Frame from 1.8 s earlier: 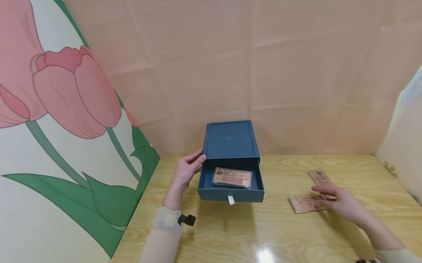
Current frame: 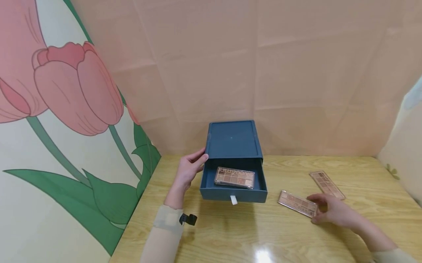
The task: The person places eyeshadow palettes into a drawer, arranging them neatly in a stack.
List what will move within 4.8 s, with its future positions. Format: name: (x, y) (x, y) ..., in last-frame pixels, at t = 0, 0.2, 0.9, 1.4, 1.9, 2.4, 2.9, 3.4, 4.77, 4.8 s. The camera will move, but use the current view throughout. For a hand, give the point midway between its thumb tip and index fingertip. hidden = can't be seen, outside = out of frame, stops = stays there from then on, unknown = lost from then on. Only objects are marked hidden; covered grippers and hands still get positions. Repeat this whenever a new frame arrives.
pink eyeshadow palette: (298, 205) (298, 204) (297, 205) (298, 204) (298, 203) (298, 204) (298, 204) (299, 194) (288, 169) (288, 169)
right hand: (318, 210) (319, 211) (317, 212) (317, 211) (317, 209) (318, 209) (317, 209) (319, 200) (311, 176) (310, 175)

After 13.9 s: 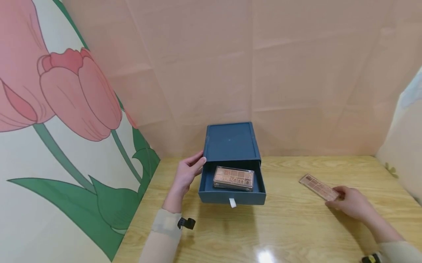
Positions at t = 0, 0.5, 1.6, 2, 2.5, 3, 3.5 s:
pink eyeshadow palette: (320, 188) (319, 188) (309, 172) (303, 168) (292, 165) (274, 164) hidden
right hand: (339, 194) (339, 193) (331, 180) (324, 176) (314, 173) (297, 172) unknown

